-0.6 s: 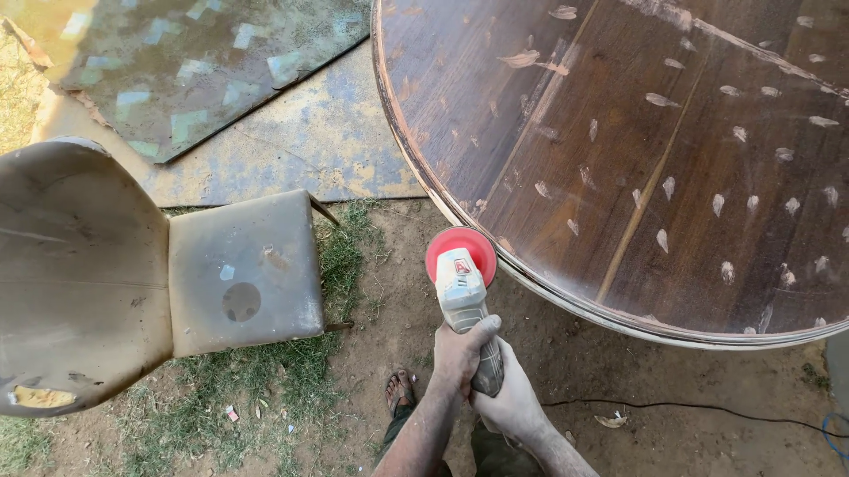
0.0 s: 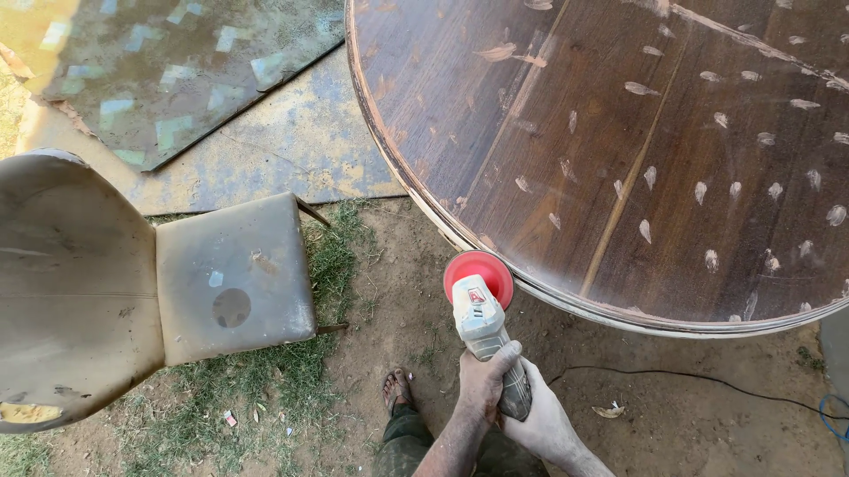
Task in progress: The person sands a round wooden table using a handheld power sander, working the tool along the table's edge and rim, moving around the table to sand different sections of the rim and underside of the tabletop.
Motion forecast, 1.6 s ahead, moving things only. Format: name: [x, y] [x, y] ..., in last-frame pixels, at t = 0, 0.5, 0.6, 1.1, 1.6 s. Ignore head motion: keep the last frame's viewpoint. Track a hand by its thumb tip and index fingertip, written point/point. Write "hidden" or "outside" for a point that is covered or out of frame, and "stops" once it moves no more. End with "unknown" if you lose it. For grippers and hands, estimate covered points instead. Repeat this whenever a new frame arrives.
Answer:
handheld power sander with red disc: [480, 319] [502, 337] [475, 318] [489, 323] [551, 366]
left hand: [515, 346]/[502, 339] [538, 368]/[525, 358] [511, 345]/[501, 339] [529, 350]/[515, 344] [595, 402]/[578, 392]
right hand: [498, 412]/[513, 355] [519, 427]/[537, 371] [499, 411]/[513, 350] [516, 418]/[527, 352] [567, 451]/[574, 398]

